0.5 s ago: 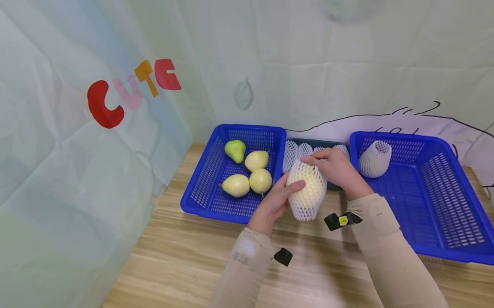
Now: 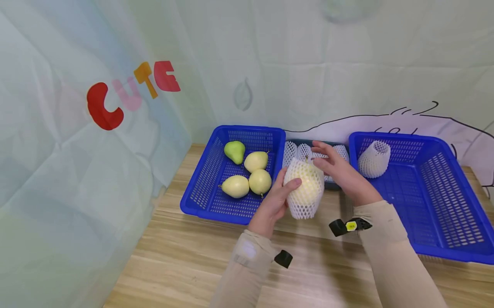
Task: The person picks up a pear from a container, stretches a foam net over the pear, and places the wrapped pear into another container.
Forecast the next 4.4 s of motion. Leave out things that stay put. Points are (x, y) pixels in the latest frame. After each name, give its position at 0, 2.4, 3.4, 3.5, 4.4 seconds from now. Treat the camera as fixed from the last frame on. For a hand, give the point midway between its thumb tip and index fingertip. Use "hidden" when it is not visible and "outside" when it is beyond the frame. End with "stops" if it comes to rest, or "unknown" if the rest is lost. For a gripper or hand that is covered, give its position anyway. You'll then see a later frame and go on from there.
pale yellow pear: (304, 182) hidden (411, 167) stops
white foam net: (304, 189) hidden (412, 166) stops
left hand: (288, 170) (270, 192) (271, 192) (271, 190) (269, 187)

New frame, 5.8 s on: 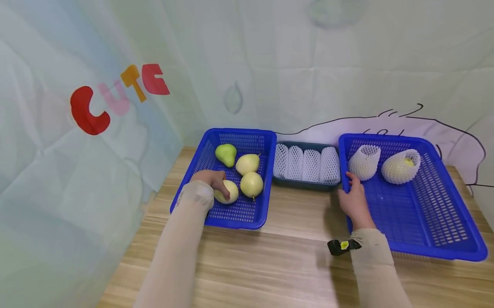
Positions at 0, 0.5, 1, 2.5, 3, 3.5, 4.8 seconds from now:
pale yellow pear: (227, 192) (234, 173) (267, 157) (309, 180) (308, 195) (308, 200) (307, 204)
left hand: (219, 189) (229, 171) (258, 153) (300, 176) (299, 193) (301, 197) (268, 190)
right hand: (334, 180) (335, 181) (335, 180) (335, 177) (335, 176) (334, 177) (318, 156)

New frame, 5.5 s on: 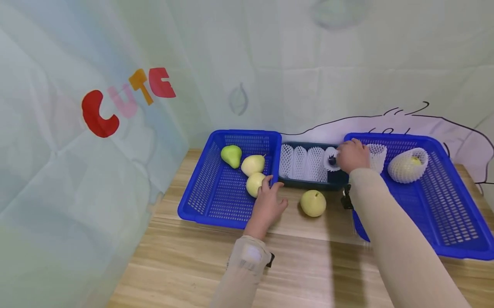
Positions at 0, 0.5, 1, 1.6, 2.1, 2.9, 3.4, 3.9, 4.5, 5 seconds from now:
pale yellow pear: (313, 203) (313, 203) (313, 203) (313, 203) (313, 203) (312, 195) (318, 159) (310, 170) (310, 173) (301, 168)
white foam net: (333, 159) (346, 147) (309, 173) (309, 174) (284, 174) (289, 176) (287, 176) (286, 179) (290, 181) (309, 195)
left hand: (274, 191) (277, 187) (292, 183) (285, 178) (276, 175) (278, 178) (277, 178) (278, 179) (285, 181) (299, 179)
right hand: (330, 153) (346, 140) unknown

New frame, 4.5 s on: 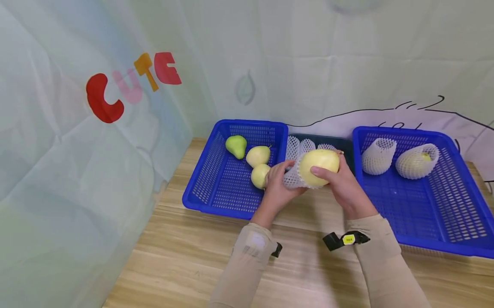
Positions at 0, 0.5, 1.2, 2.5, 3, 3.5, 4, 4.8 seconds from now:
pale yellow pear: (319, 167) (310, 162) (321, 168) (314, 184) (315, 184) (315, 179) (314, 177) (399, 163)
white foam net: (296, 175) (316, 189) (322, 190) (313, 191) (315, 185) (316, 178) (317, 175) (400, 160)
left hand: (292, 175) (307, 173) (312, 170) (300, 167) (292, 164) (298, 170) (294, 167) (263, 168)
right hand: (307, 160) (311, 147) (316, 146) (310, 162) (314, 159) (316, 153) unknown

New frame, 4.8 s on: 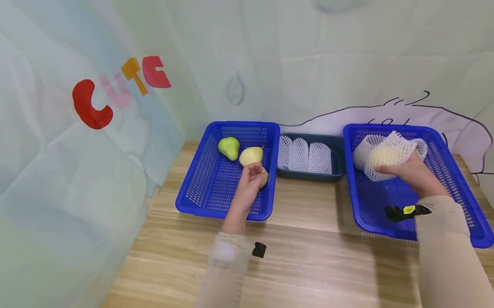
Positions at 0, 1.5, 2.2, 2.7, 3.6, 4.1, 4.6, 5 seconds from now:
pale yellow pear: (388, 159) (369, 175) stops
white foam net: (390, 157) (368, 173) (369, 171) stops
pale yellow pear: (261, 177) (261, 177) (261, 177) (261, 177) (261, 177) (259, 180) (258, 175) (269, 160)
left hand: (255, 169) (258, 176) (259, 176) (258, 175) (247, 163) (247, 183) (250, 179) (261, 162)
right hand: (367, 155) (357, 174) (358, 173) (371, 160) (336, 180) stops

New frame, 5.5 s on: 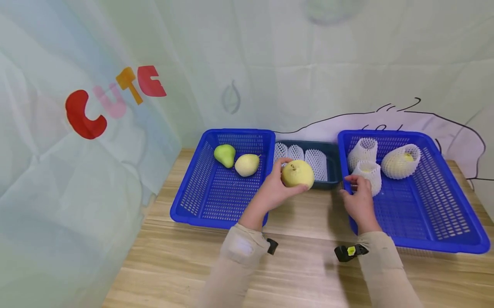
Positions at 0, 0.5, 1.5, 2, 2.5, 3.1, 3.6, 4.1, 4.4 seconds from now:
pale yellow pear: (298, 175) (307, 186) (307, 200) stops
white foam net: (316, 164) (316, 164) (316, 164) (316, 164) (316, 164) (314, 166) (313, 153) (305, 166) (298, 175)
left hand: (289, 172) (298, 182) (298, 196) (271, 185) (266, 188) (266, 190) (267, 183) unknown
right hand: (334, 184) (334, 184) (334, 184) (333, 184) (309, 144) (310, 167) (311, 145) unknown

